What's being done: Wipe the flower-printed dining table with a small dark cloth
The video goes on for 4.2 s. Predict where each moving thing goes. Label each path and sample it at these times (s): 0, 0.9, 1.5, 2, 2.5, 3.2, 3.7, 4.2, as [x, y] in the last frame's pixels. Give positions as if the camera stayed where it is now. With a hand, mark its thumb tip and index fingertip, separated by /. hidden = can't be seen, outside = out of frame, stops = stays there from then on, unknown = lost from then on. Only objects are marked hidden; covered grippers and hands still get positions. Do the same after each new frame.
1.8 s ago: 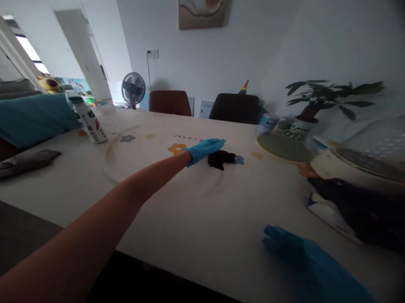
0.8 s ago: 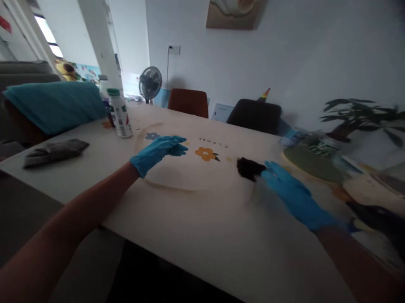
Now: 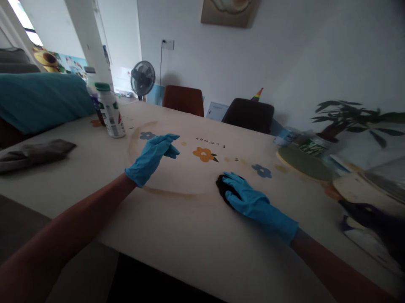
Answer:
small dark cloth: [227, 189] [167, 131] [144, 125] [145, 143] [146, 174] [229, 184] [209, 180] [147, 170]
left hand: [168, 140]/[179, 138] [172, 141]/[170, 155] [166, 137]/[164, 149] unknown
right hand: [223, 189]/[218, 178] [167, 130]/[164, 130] [142, 125]/[141, 125] unknown

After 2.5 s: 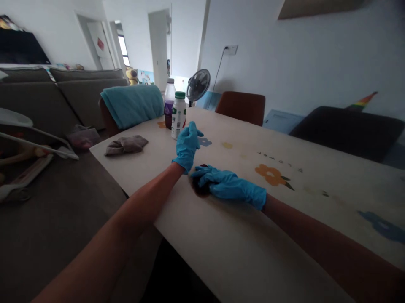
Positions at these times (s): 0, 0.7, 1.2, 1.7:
small dark cloth: [202, 183] [319, 233] [284, 216] [203, 181]
right hand: [211, 189]/[196, 191] [323, 246]/[318, 248] [284, 233]/[272, 227] [198, 170]/[188, 171]

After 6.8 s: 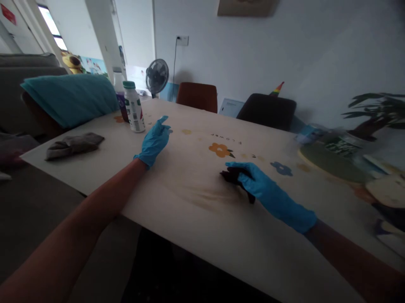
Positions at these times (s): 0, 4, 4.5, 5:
small dark cloth: [239, 178] [264, 169] [253, 138] [249, 148]
left hand: [165, 131]/[166, 117] [155, 126]/[160, 126] stops
right hand: [234, 173]/[225, 168] [264, 170]/[264, 162] [252, 136]/[256, 134] [250, 153]/[247, 147]

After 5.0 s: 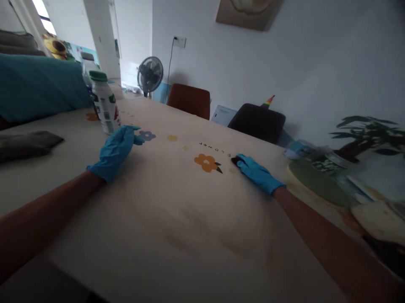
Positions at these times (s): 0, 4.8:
small dark cloth: [237, 161] [216, 137]
right hand: [238, 166]/[235, 158] [213, 134]/[218, 133]

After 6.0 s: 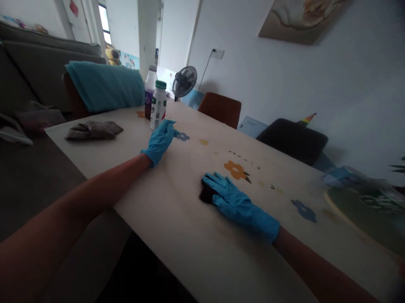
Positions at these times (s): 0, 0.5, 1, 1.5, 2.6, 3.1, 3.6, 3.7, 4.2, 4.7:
small dark cloth: [208, 190] [222, 198] [190, 175] [162, 155] [269, 230] [266, 182] [263, 161] [253, 155] [222, 152] [218, 196]
left hand: [169, 125]/[175, 124] [161, 111]/[166, 111] [160, 110]/[166, 111] [160, 112]/[165, 113] [162, 118]/[166, 120] [162, 122]/[168, 124] [171, 119]/[174, 120] [170, 119]/[175, 120] [167, 122]/[174, 121] [166, 124]/[172, 122]
right hand: [210, 196]/[201, 179] [226, 202]/[212, 186] unknown

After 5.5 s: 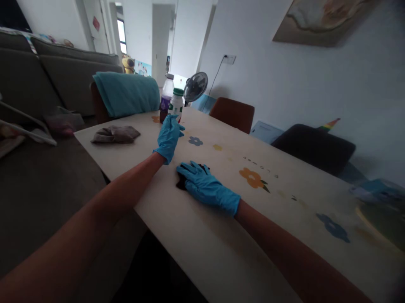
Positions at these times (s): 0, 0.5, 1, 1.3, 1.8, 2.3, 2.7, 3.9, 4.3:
small dark cloth: [184, 179] [182, 143] [211, 133] [241, 142] [262, 158] [267, 203] [295, 240] hidden [307, 226]
left hand: [173, 122]/[178, 120] [171, 120]/[175, 118] [180, 124]/[183, 123] [181, 126]/[184, 125] [180, 128]/[184, 126] [180, 130]/[185, 128] [179, 130]/[184, 128] [187, 133]/[187, 133] [182, 133]/[186, 133]
right hand: [184, 183]/[176, 169] [183, 143]/[183, 137] [215, 133]/[216, 131] [241, 141]/[244, 140] [262, 156]/[264, 154] [267, 205]/[265, 192] [295, 244]/[290, 225] unknown

